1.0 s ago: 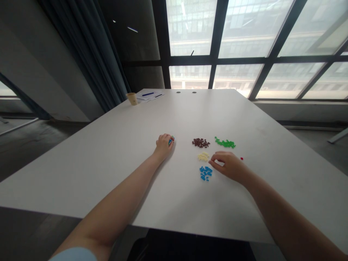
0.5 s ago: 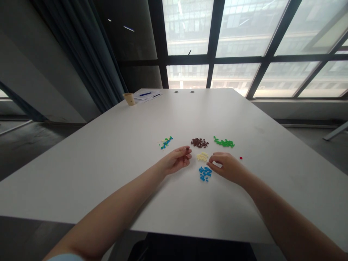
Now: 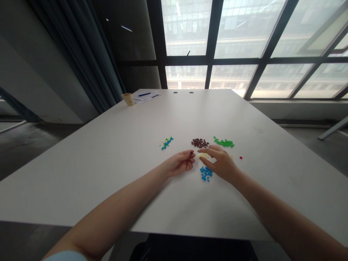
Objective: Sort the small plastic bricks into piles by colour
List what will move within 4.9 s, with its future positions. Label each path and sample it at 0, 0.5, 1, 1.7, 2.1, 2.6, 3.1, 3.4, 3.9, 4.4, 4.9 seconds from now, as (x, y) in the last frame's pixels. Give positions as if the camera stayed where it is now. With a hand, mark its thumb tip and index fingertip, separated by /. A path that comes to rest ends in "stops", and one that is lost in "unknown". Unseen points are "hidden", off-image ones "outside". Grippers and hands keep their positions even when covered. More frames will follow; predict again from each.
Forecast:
left hand: (191, 154)/(193, 152) (190, 155)/(190, 154) (167, 142)/(168, 141) (163, 144)/(166, 142) (166, 143)/(167, 144) (174, 143)/(175, 143) (193, 155)/(191, 154) (193, 156)/(191, 155) (191, 156)/(191, 155) (171, 148)/(170, 144) (167, 148)/(171, 147)
right hand: (202, 158)/(198, 154) (191, 155)/(189, 155) (210, 139)/(209, 140) (211, 139)/(206, 141) (229, 133)/(224, 131) (217, 144)/(214, 144) (199, 156)/(195, 153) (196, 156)/(194, 155) (199, 155)/(197, 156) (212, 158)/(212, 160) (210, 158)/(210, 159)

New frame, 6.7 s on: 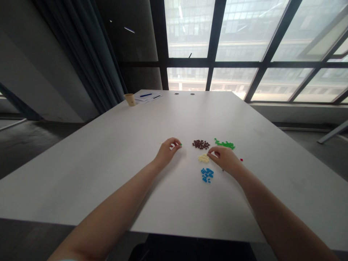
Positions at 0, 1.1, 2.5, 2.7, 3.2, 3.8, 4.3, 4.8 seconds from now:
small green brick: (181, 146) (200, 152) (221, 147) hidden hidden hidden hidden hidden
small blue brick: hidden hidden hidden hidden (185, 148) (194, 154) (195, 158) (199, 173)
left hand: (181, 146)/(180, 146) (193, 155)/(191, 154) (171, 147)/(169, 146) (171, 147)/(170, 147) (185, 148)/(185, 148) (193, 156)/(193, 154) (194, 158)/(193, 155) (191, 159)/(192, 154)
right hand: (209, 154)/(209, 156) (204, 151)/(203, 152) (218, 147)/(223, 154) (218, 147)/(223, 154) (212, 149)/(210, 151) (197, 157)/(195, 154) (198, 159)/(196, 158) (204, 174)/(200, 174)

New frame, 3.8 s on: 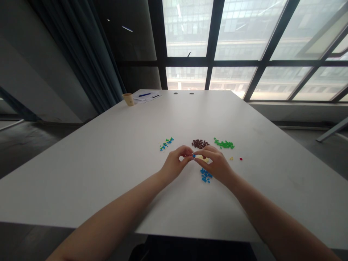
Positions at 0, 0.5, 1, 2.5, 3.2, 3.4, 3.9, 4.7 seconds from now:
small blue brick: (194, 155) (195, 159) (199, 174) hidden hidden hidden hidden hidden
small blue brick: hidden hidden hidden (177, 143) (196, 158) (196, 158) (198, 156) (213, 170)
left hand: (193, 157)/(192, 155) (193, 159)/(193, 156) (191, 160)/(192, 155) (179, 143)/(179, 144) (196, 159)/(194, 160) (196, 159)/(194, 160) (195, 158)/(194, 159) (169, 136)/(168, 138)
right hand: (197, 158)/(195, 155) (198, 161)/(196, 159) (204, 175)/(200, 175) (209, 161)/(200, 163) (199, 159)/(196, 158) (199, 160)/(196, 158) (203, 157)/(200, 156) (217, 170)/(214, 169)

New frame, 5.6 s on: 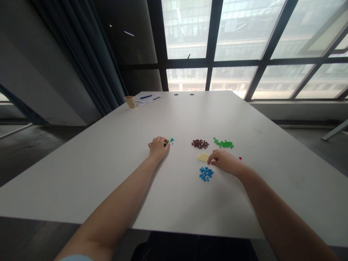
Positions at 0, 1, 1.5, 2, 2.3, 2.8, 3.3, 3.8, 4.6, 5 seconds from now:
small blue brick: hidden (191, 154) (194, 159) (211, 169) (211, 169) hidden hidden hidden hidden hidden
small blue brick: hidden hidden hidden hidden hidden hidden hidden (190, 150) (201, 154) (213, 166)
left hand: (169, 144)/(168, 144) (191, 153)/(190, 148) (195, 159)/(195, 153) (190, 153)/(189, 149) (177, 145)/(179, 142) (164, 144)/(165, 143) (165, 142)/(166, 142) (188, 151)/(189, 150) (193, 156)/(194, 152) (189, 154)/(192, 151)
right hand: (213, 162)/(208, 165) (206, 152)/(200, 153) (198, 159)/(196, 160) (213, 169)/(213, 169) (216, 168)/(212, 170) (214, 165)/(211, 167) (212, 163)/(211, 165) (202, 156)/(198, 152) (205, 154)/(203, 155) (216, 165)/(215, 167)

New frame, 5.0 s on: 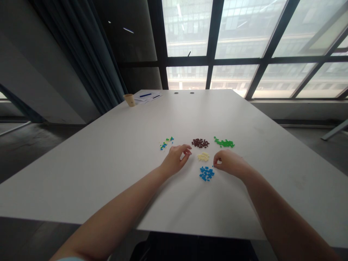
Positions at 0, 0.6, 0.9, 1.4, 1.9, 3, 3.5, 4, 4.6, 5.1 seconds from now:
small blue brick: hidden hidden hidden hidden hidden (196, 155) (208, 161) (212, 167) (212, 170) hidden
left hand: (190, 154)/(192, 151) (184, 150)/(187, 146) (158, 139)/(163, 135) (169, 143)/(169, 140) (179, 147)/(182, 147) (193, 157)/(194, 155) (194, 157)/(195, 151) (188, 151)/(190, 146) (169, 138)/(169, 135) (169, 141)/(171, 134)
right hand: (217, 165)/(216, 166) (216, 168)/(213, 169) (217, 162)/(212, 164) (215, 157)/(210, 157) (213, 154)/(209, 154) (200, 157)/(197, 155) (210, 161)/(209, 162) (217, 168)/(213, 169) stops

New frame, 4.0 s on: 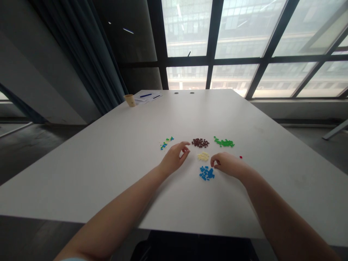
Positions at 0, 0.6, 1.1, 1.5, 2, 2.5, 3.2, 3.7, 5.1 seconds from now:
small green brick: hidden hidden hidden (171, 138) (169, 138) (167, 140) (178, 141) (192, 154) (235, 139)
left hand: (188, 151)/(190, 145) (169, 138)/(169, 135) (169, 141)/(172, 134) (170, 143)/(172, 134) (168, 142)/(172, 138) (168, 142)/(170, 142) (178, 142)/(179, 139) (193, 154)/(194, 148) (161, 139)/(164, 137)
right hand: (217, 167)/(213, 168) (218, 167)/(212, 170) (218, 166)/(212, 168) (216, 165)/(211, 167) (214, 165)/(211, 167) (213, 165)/(211, 167) (211, 161)/(209, 163) (202, 156)/(199, 150) (236, 139)/(235, 138)

